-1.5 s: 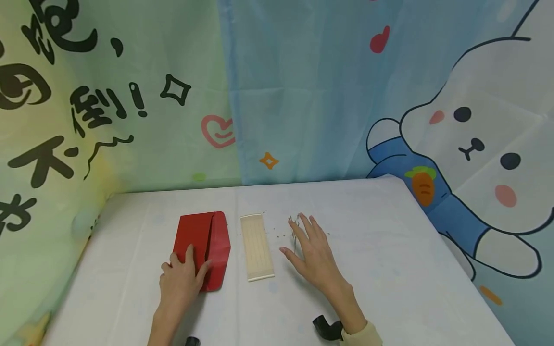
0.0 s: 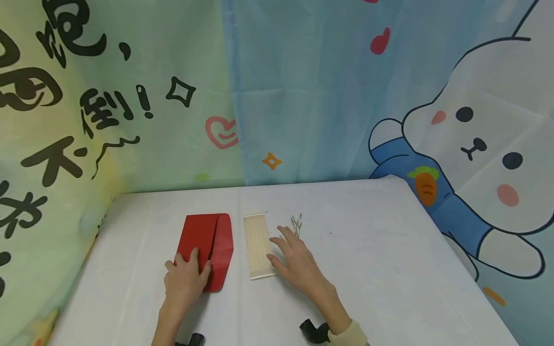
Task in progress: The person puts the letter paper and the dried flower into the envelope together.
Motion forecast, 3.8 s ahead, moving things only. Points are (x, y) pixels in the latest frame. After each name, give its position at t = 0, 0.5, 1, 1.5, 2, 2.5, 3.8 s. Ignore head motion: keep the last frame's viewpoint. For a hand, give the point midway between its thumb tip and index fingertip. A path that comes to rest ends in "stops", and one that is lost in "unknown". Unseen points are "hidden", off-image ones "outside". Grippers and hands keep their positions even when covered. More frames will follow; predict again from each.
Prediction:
right hand: (281, 245) (269, 248) (258, 251) (248, 257) (238, 262) (232, 267) (234, 269)

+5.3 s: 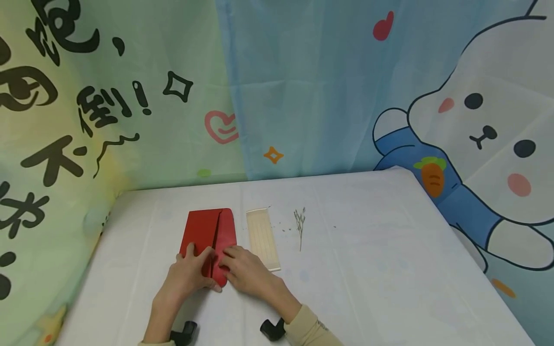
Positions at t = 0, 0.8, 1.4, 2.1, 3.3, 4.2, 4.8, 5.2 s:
folded cream letter paper: (263, 240) (263, 240) (263, 240) (261, 240) (263, 241) (258, 243) (254, 241) (249, 240)
right hand: (236, 263) (257, 238) (277, 234) (276, 241) (282, 235) (278, 238) (276, 236) (270, 237)

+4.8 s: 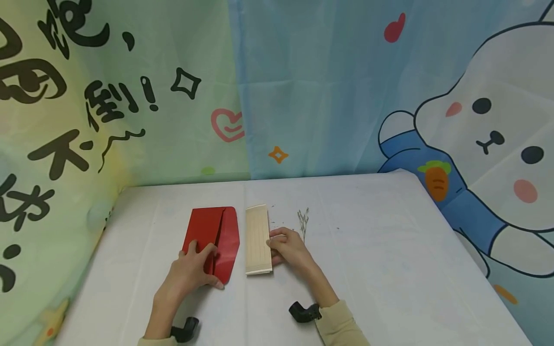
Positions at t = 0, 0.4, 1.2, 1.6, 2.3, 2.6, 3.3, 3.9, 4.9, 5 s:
folded cream letter paper: (258, 240) (252, 240) (240, 242) (233, 242) (230, 241) (228, 241) (224, 241) (221, 242) stops
right hand: (280, 236) (274, 237) (261, 238) (255, 240) (252, 240) (250, 239) (243, 241) (238, 242) (234, 242) (233, 242)

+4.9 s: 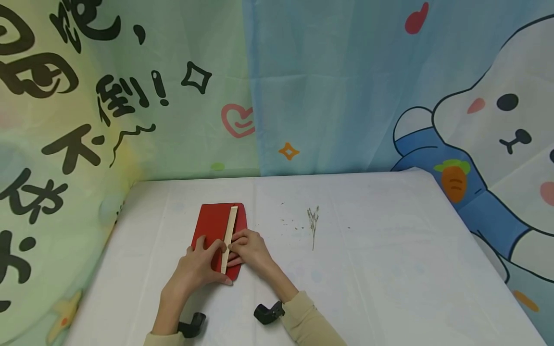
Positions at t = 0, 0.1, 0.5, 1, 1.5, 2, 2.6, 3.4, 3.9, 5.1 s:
right hand: (243, 240) (242, 239) (241, 239) (239, 240) (239, 240) (238, 240) (248, 235) (306, 209) (329, 217) (322, 224)

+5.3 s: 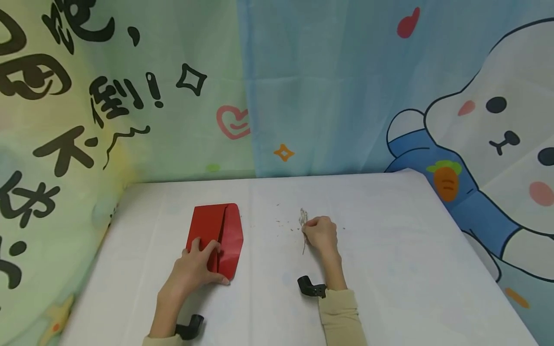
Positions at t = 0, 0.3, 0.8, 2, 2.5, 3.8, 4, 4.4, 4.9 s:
dried flower sprig: (304, 228) (294, 230) (279, 232) (256, 236) (248, 236) (233, 237) (230, 237) (227, 237) (222, 236)
right hand: (314, 225) (304, 227) (291, 229) (268, 232) (261, 231) (247, 233) (245, 234) (241, 234) (235, 233)

